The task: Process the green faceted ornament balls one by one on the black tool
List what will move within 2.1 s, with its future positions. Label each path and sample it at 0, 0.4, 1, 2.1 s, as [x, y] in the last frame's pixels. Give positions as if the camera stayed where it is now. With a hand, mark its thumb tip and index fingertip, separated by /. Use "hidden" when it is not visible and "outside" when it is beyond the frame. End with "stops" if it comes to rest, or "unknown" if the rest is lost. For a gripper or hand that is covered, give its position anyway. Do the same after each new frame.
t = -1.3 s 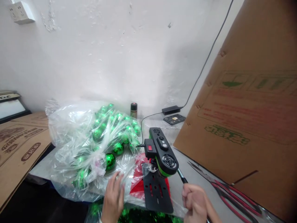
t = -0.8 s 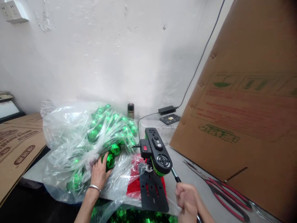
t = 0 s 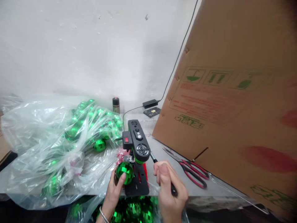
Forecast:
green faceted ornament ball: [124, 173] [132, 173] [137, 175] [137, 175]
black tool's lever handle: [156, 163] [156, 163] [156, 166] [156, 169]
left hand: [123, 171]/[120, 164] [135, 178]/[127, 163] [141, 181]/[133, 164] [141, 181]/[134, 165]
right hand: [161, 164]/[154, 181] [161, 167]/[154, 183] [161, 173]/[154, 191] [162, 179]/[153, 193]

